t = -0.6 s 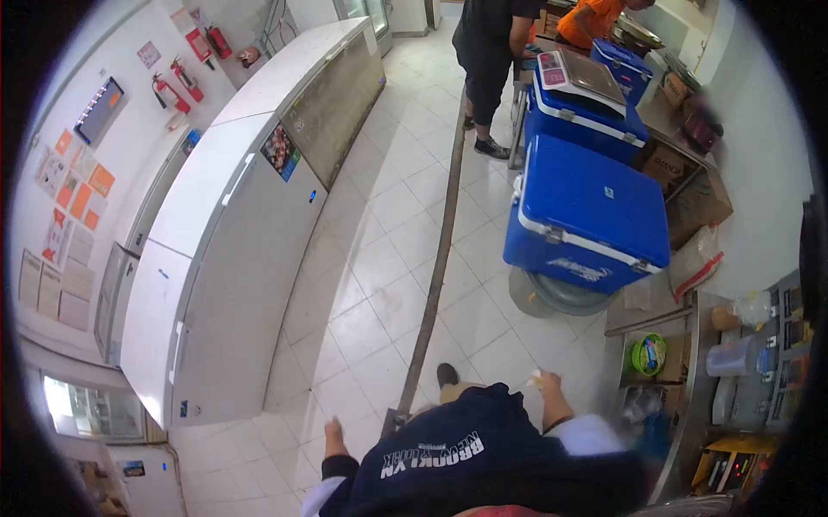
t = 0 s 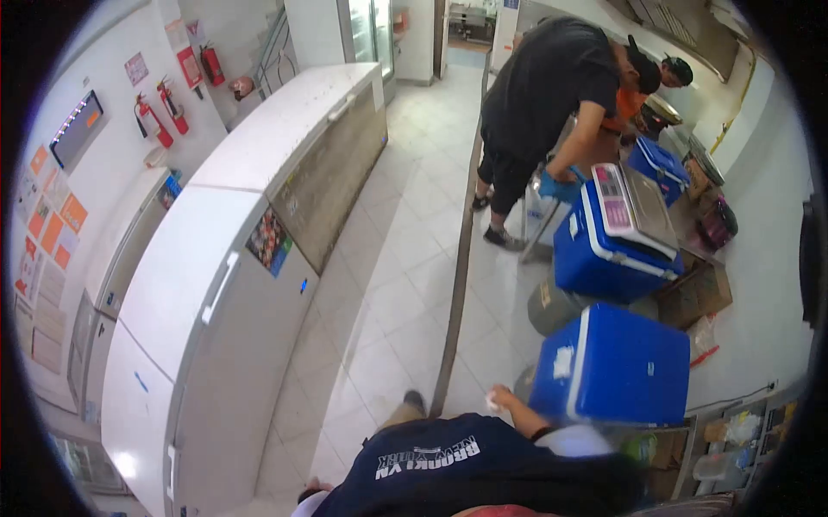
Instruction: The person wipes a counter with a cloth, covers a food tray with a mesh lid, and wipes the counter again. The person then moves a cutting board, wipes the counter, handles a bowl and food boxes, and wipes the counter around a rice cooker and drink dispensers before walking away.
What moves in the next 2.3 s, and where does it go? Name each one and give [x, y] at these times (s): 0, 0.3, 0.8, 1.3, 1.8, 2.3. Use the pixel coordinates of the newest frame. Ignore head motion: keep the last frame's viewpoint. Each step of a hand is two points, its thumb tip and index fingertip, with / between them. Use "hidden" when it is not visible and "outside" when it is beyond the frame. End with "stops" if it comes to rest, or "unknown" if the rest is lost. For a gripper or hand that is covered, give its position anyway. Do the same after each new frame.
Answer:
left hand: [320, 461]/[314, 458] [337, 247]/[338, 251] [319, 282]/[317, 286] [352, 144]/[351, 147] [398, 107]/[394, 112] [387, 93]/[385, 96]
right hand: [488, 400]/[489, 396] [504, 383]/[507, 386] [450, 166]/[455, 174] [449, 156]/[453, 162] [455, 127]/[458, 132] [452, 86]/[454, 88]

